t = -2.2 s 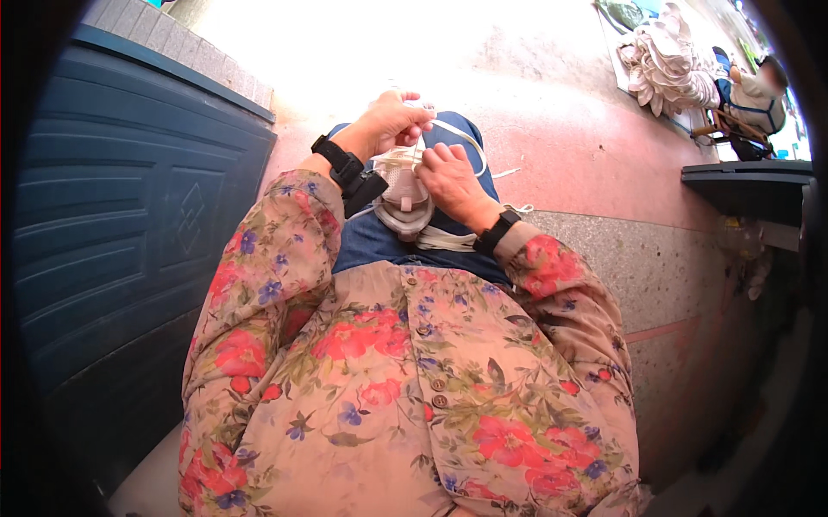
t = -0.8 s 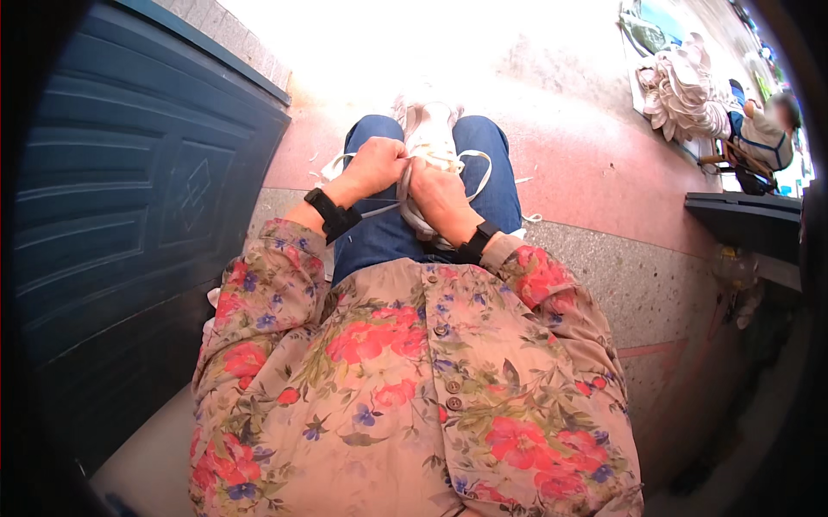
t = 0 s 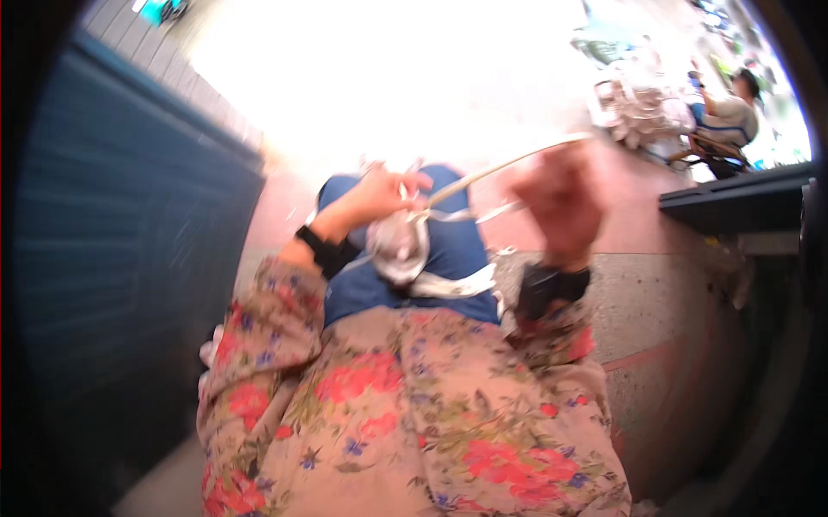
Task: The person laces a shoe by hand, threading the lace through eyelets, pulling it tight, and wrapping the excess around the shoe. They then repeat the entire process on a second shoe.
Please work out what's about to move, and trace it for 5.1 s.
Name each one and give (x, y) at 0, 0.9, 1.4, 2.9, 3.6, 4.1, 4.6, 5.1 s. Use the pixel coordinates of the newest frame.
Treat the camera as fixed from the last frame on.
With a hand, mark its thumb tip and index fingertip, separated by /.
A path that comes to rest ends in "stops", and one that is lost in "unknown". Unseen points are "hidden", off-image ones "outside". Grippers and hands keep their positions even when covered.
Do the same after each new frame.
pale pink shoe upper: (399, 235) (400, 222) (399, 224) (398, 219) (400, 225) (383, 225) stops
white shoelace: (453, 191) (402, 220) (401, 214) (401, 213) (404, 210) (392, 215) stops
pale pink shoe upper: hidden hidden hidden hidden hidden hidden (286, 291) (306, 210)
left hand: (421, 206)/(428, 189) (337, 195)/(343, 195) (362, 230)/(363, 229) (376, 230)/(368, 234) (395, 219)/(392, 219) (289, 281)/(264, 256) (249, 281)/(253, 281) (260, 211)/(264, 192)
right hand: (584, 158)/(566, 172) (445, 238)/(445, 239) (441, 229)/(442, 226) (429, 230)/(433, 223) (420, 221)/(418, 219) (490, 204)/(492, 192) (413, 226)/(409, 220) (295, 246)/(295, 235)

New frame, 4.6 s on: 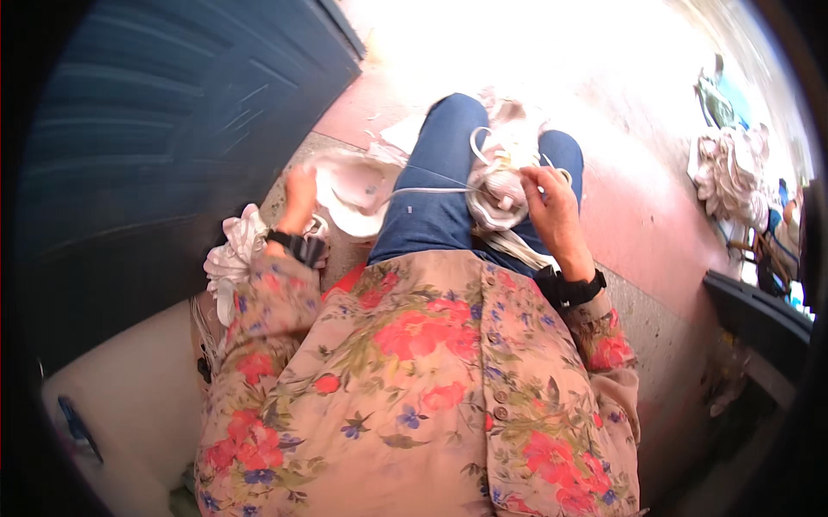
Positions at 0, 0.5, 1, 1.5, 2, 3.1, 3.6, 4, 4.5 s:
pale pink shoe upper: (352, 191) (415, 119) (488, 170) (539, 181) (523, 172) (518, 172) (521, 180) stops
white shoelace: hidden hidden hidden hidden hidden hidden hidden (508, 249) (540, 220)
left hand: (315, 167)/(319, 168) (378, 95)/(387, 77) (367, 137)/(371, 128) (475, 223)/(490, 213) (455, 225)/(470, 212) (458, 219)/(469, 204) (464, 216)/(467, 211) (500, 235)/(496, 233) (546, 219)/(538, 223)
right hand: (528, 183)/(527, 175) (400, 149)/(402, 137) (502, 187)/(488, 158) (561, 194)/(534, 185) (538, 204)/(498, 195) (510, 193)/(523, 182) (545, 228)/(547, 221) (516, 258)/(519, 254) (545, 224)/(541, 227)

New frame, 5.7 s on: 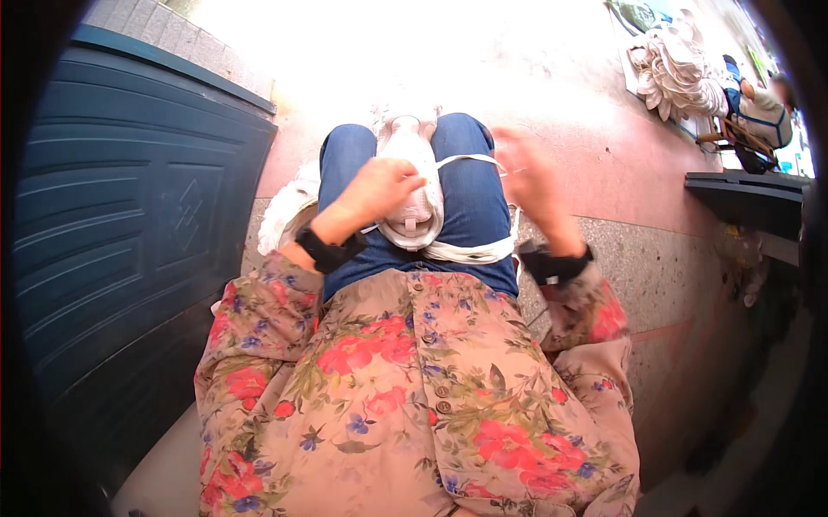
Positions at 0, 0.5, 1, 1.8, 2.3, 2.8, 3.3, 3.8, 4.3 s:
white shoelace: (463, 158) (436, 155) (416, 152) (471, 163) (395, 148) (428, 150) (436, 144) (420, 138) (420, 139)
left hand: (422, 182)/(415, 179) (403, 158)/(392, 151) (405, 155)/(397, 150) (400, 154)/(396, 154) (141, 198)/(143, 195) unknown
right hand: (506, 157)/(502, 137) (440, 154)/(439, 158) (430, 151)/(433, 157) (411, 159)/(405, 146) (517, 177)/(512, 171) (721, 215)/(724, 203) (455, 170)/(450, 170) (441, 149)/(437, 147) (436, 154)/(435, 152)

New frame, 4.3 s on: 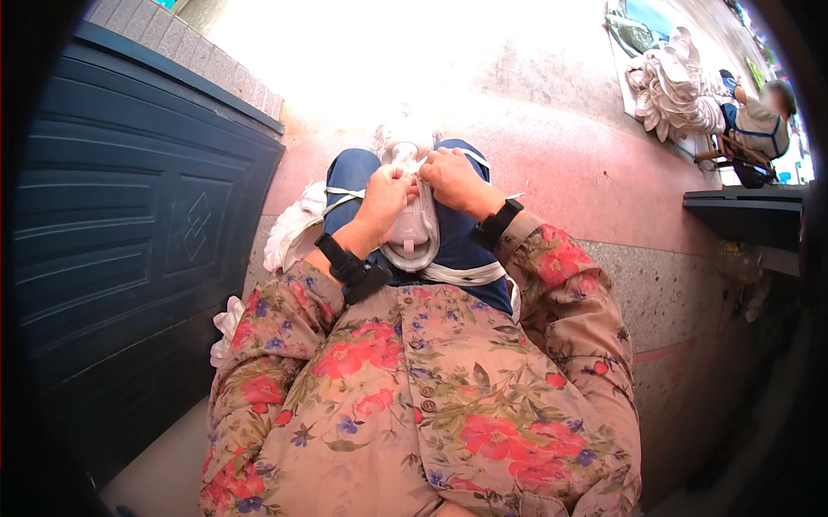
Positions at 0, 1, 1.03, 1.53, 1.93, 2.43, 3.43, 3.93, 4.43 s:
pale pink shoe upper: (413, 220) (415, 231) (418, 231) (417, 211) (410, 213) (404, 211) (403, 218) (402, 219) (405, 198)
white shoelace: (414, 168) (403, 176) (413, 168) (511, 213) (487, 220) (400, 175) (393, 179) (389, 174) (430, 191)
left hand: (411, 175)/(416, 177) (410, 195)/(411, 191) (412, 194)/(414, 188) (391, 184)/(396, 161) (388, 189)/(392, 195) (383, 180)/(380, 179) (393, 188)/(385, 181) (389, 188)/(389, 179) (483, 231)/(487, 227)
right hand: (430, 183)/(429, 180) (429, 194)/(427, 190) (429, 193)/(429, 189) (647, 263)/(636, 260) (656, 283)/(652, 289) (413, 182)/(417, 172) (403, 188)/(412, 190) (400, 195)/(404, 193) (486, 186)/(473, 188)

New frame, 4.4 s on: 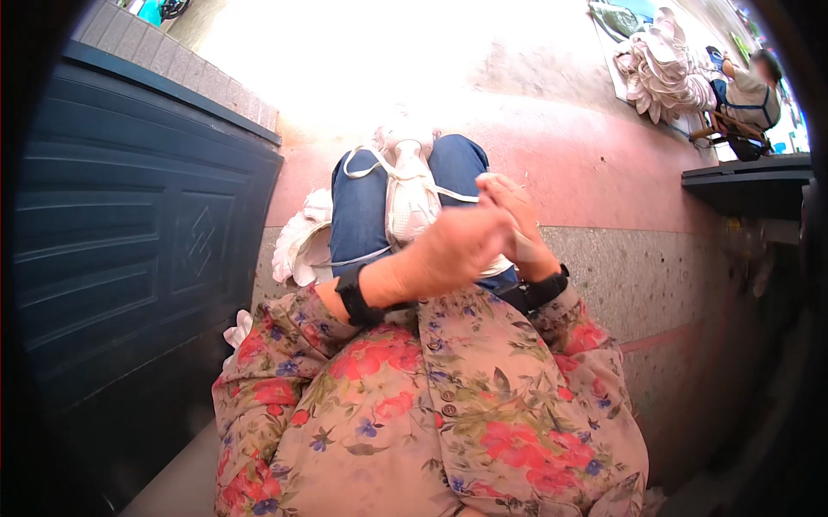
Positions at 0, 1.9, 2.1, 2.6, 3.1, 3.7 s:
pale pink shoe upper: (410, 196) (416, 216) stops
white shoelace: (433, 189) (484, 113) (493, 115) (508, 143) (486, 118) (437, 180)
left hand: (489, 224)/(493, 219) (426, 177)/(420, 174) (416, 164)/(413, 162) (394, 171)/(396, 159) (402, 158)/(401, 154) (421, 166)/(419, 162)
right hand: (488, 180)/(475, 182) (493, 122)/(488, 130) (467, 145)/(464, 151) outside unknown

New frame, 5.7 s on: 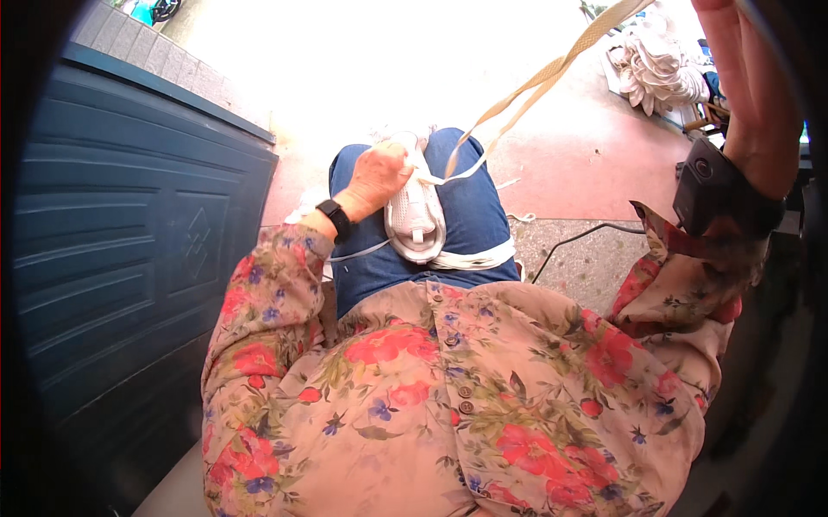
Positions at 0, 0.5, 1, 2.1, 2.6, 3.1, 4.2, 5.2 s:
white shoelace: (498, 119) (498, 128) (507, 131) (430, 180) (476, 167) (473, 182) (475, 122) outside
left hand: (408, 162)/(407, 161) (414, 165)/(413, 164) (397, 164)/(407, 142) (408, 154)/(393, 159) (398, 165)/(396, 173) (403, 165)/(389, 176) (410, 148)/(400, 149) (399, 114)/(403, 117)

